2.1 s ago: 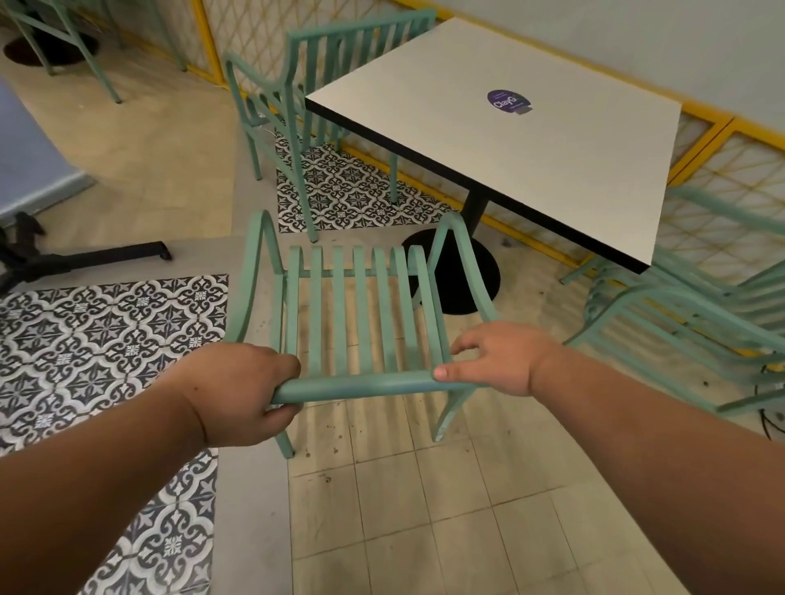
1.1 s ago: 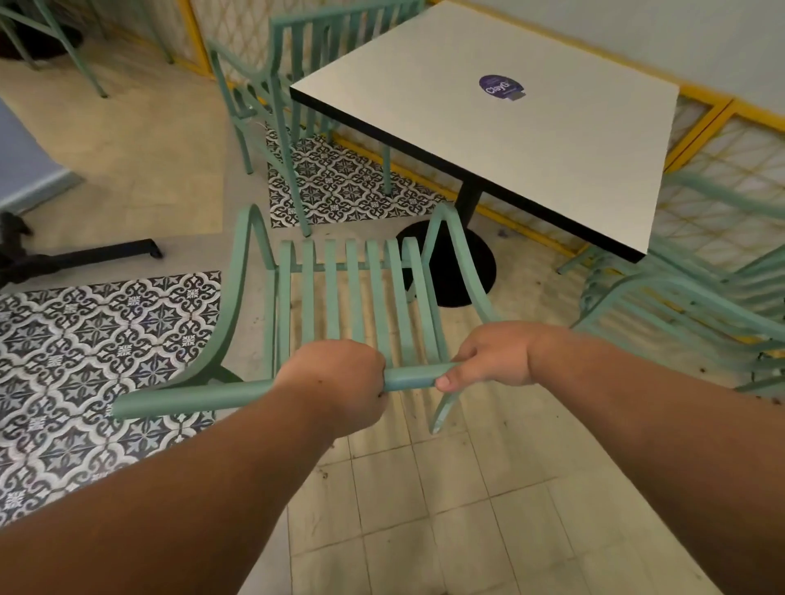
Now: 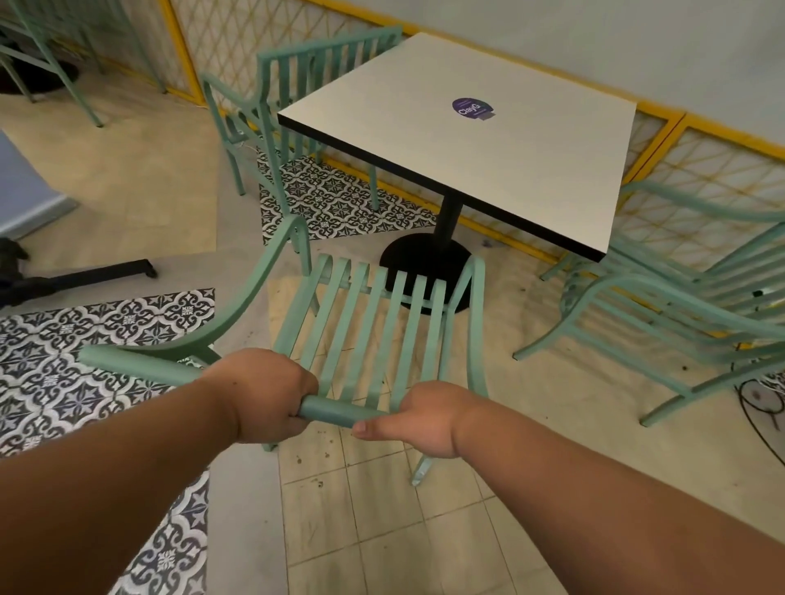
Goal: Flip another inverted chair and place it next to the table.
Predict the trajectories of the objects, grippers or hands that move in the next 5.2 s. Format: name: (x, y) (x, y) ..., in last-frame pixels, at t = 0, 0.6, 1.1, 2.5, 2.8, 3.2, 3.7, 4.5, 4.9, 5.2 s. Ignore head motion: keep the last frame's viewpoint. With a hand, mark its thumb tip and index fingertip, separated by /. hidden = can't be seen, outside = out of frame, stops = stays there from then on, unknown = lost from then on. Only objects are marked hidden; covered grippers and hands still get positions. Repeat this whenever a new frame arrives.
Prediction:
mint green slatted armchair: (356, 356) (342, 352) (337, 352) (286, 353) (282, 353) (284, 348) (289, 354) (302, 344) (295, 341) (250, 353)
left hand: (305, 418)/(298, 411) (299, 344)/(267, 376) (280, 366)/(243, 388) (172, 342)/(148, 340) (163, 334)/(141, 333) (167, 328)/(142, 330) (194, 335)/(178, 352) (230, 378)/(197, 379) (235, 358)/(228, 361) (195, 395)/(185, 332)
right hand: (349, 426)/(411, 435) (352, 414)/(373, 421) (369, 418)/(385, 436) (241, 415)/(262, 440) (229, 409)/(254, 436) (236, 397)/(254, 430) (302, 396)/(326, 406) (372, 441)/(361, 444) (362, 435)/(357, 435) (291, 408)/(320, 393)

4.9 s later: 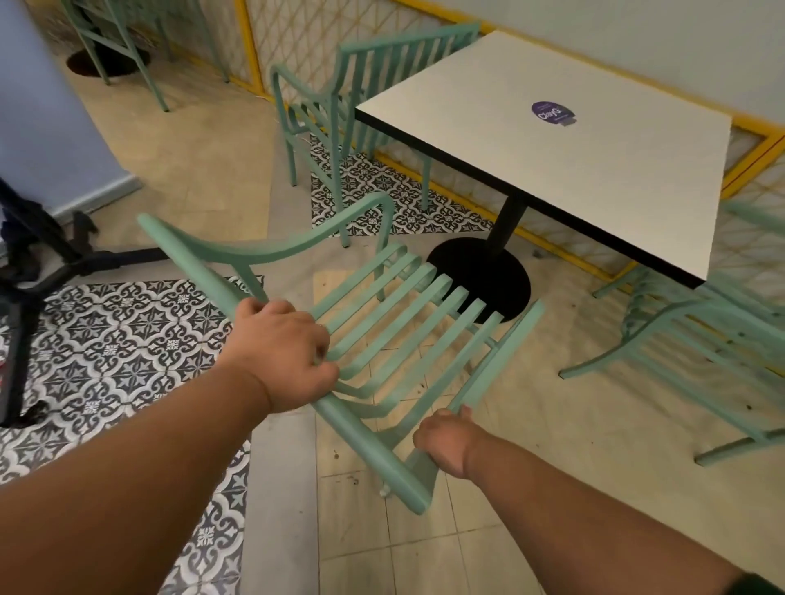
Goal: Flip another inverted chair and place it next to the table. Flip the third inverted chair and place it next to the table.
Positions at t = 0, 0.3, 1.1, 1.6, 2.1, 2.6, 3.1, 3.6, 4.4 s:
mint green slatted armchair: (378, 343) (357, 358) (404, 346) stops
mint green slatted armchair: (348, 108) (348, 108) (348, 108) (348, 108) (348, 108) (348, 108) (348, 108) (348, 108) (366, 106)
left hand: (331, 358)/(315, 358) (307, 397)/(291, 328) (43, 234)/(46, 149) outside outside outside outside (269, 3)/outside (342, 82)/(344, 86)
right hand: (436, 448)/(427, 446) (403, 421)/(417, 404) (289, 286)/(350, 226) (85, 194)/(169, 171) (88, 68)/(161, 72) outside outside (312, 10)/(342, 21) (345, 27)/(359, 62)

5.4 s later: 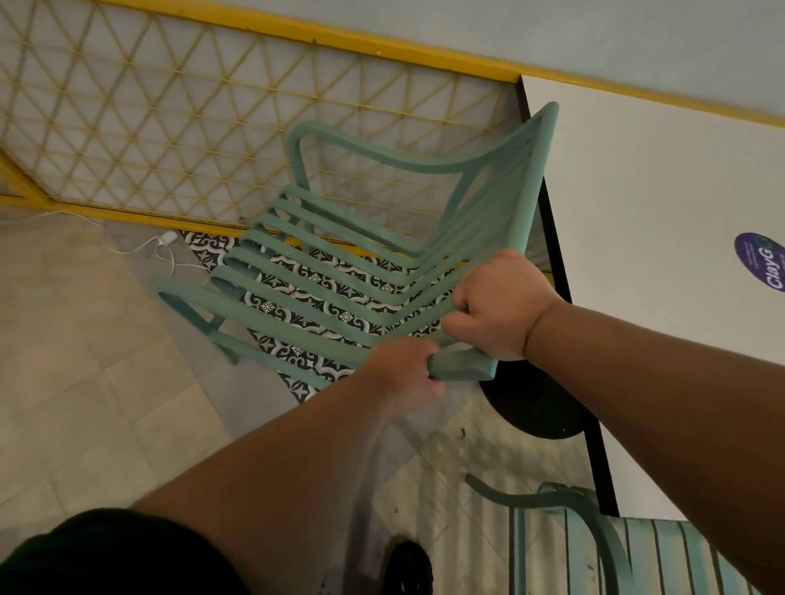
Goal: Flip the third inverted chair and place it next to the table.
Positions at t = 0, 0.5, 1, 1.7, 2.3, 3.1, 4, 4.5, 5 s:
mint green slatted armchair: (374, 282) (345, 290) (340, 287) (345, 286) (346, 287) (341, 293) (320, 297) (321, 297) (315, 285)
left hand: (438, 378)/(433, 377) (371, 405)/(363, 409) (325, 408)/(334, 394) (400, 358)/(396, 340) (398, 352)/(396, 347) (330, 407)/(339, 393) (283, 392)/(272, 384) (321, 357)/(316, 363) (314, 363)/(296, 371)
right hand: (448, 300)/(488, 310) (370, 338)/(415, 354) (324, 341)/(374, 360) (411, 256)/(416, 266) (433, 239)/(464, 273) (431, 308)/(448, 315) (381, 330)/(383, 334) (369, 326)/(393, 305) (414, 316)/(481, 307)

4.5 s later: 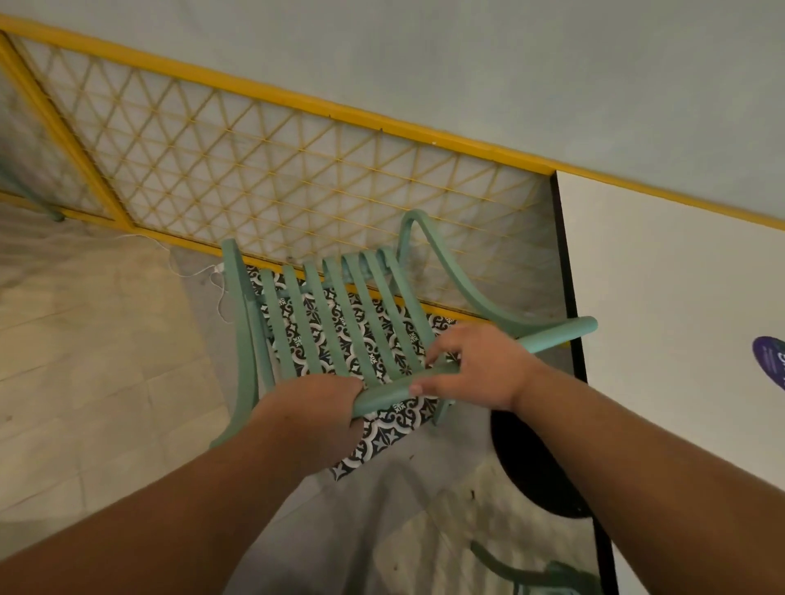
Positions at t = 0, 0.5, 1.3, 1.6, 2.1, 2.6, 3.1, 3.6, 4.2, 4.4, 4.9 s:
mint green slatted armchair: (356, 343) (356, 344) (355, 350) (355, 344) (348, 330) (347, 336) (352, 334) (356, 352) (341, 331) (338, 328) (354, 325)
left hand: (361, 404)/(356, 409) (354, 409)/(340, 414) (287, 401)/(274, 398) (258, 393)/(240, 380) (268, 377)/(229, 367) (397, 413)/(339, 392) (404, 406)/(334, 396) (361, 397)/(300, 398) (302, 357)/(274, 353) (283, 337)/(256, 333) (335, 334)/(303, 350)
right hand: (408, 386)/(426, 367) (445, 381)/(503, 378) (387, 406)/(464, 415) (360, 409)/(434, 430) (343, 392)/(413, 418) (422, 404)/(473, 420) (414, 398)/(447, 426) (372, 433)/(412, 465) (316, 396)/(353, 440) (291, 381)/(329, 422) (319, 409)/(317, 402)

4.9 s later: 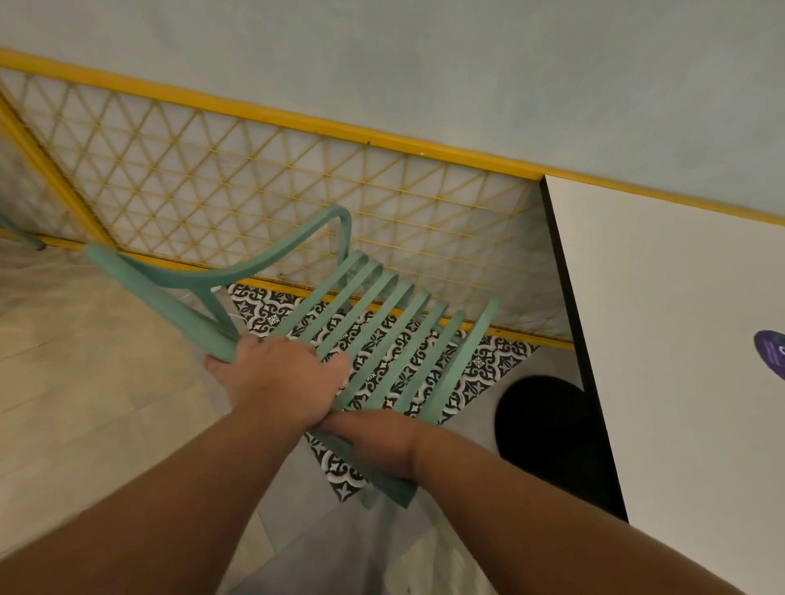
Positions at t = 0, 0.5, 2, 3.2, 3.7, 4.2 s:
mint green slatted armchair: (356, 346) (349, 355) (325, 369) (320, 375) (322, 375) (346, 373)
left hand: (337, 358)/(304, 376) (345, 362)/(297, 393) (259, 381)/(211, 409) (333, 492)/(291, 487) (309, 482)/(282, 476) (256, 413)/(267, 380)
right hand: (325, 438)/(321, 430) (394, 445)/(372, 430) (329, 505)/(334, 494) (398, 462)/(420, 439) (391, 469)/(418, 448) (368, 485)/(408, 471)

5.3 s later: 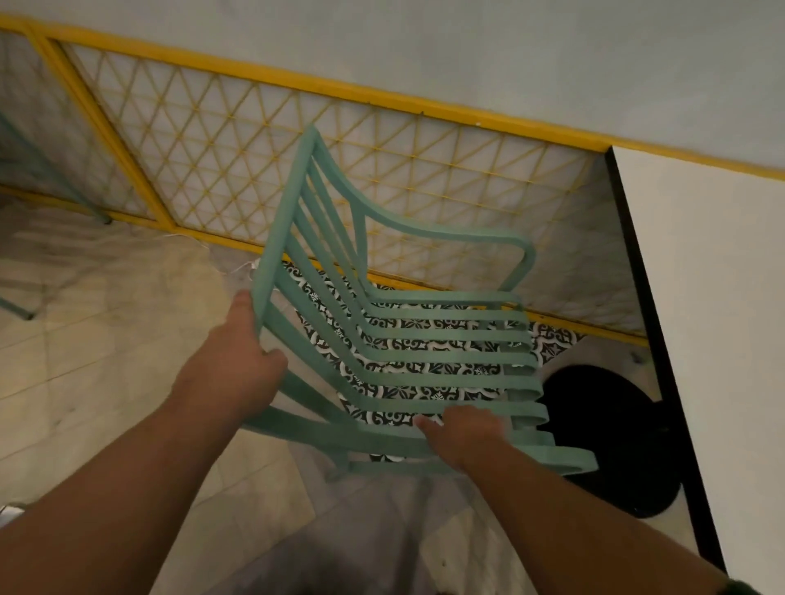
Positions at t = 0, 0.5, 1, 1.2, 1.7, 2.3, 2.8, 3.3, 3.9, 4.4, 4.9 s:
mint green slatted armchair: (405, 343) (409, 339) (413, 333) (414, 329) (401, 324) (401, 324) (401, 324) (401, 324) (411, 320) (411, 315) (450, 308)
left hand: (269, 343)/(248, 285) (264, 323)/(253, 264) (269, 292)/(266, 239) (274, 293)/(267, 234) (263, 272)/(263, 251) (278, 136)/(302, 101) (296, 116)/(337, 92) (365, 126)/(407, 119) (328, 160)/(352, 176) (323, 149)/(335, 161) (374, 128)/(381, 155)
right hand: (414, 413)/(447, 426) (416, 436)/(440, 435) (412, 417)/(436, 423) (410, 414)/(434, 422) (483, 286)/(514, 283) (400, 180)/(447, 178) (350, 189)/(417, 213) (366, 182)/(425, 222) (290, 198)/(288, 247) (298, 211)/(288, 257) (359, 199)/(348, 245)

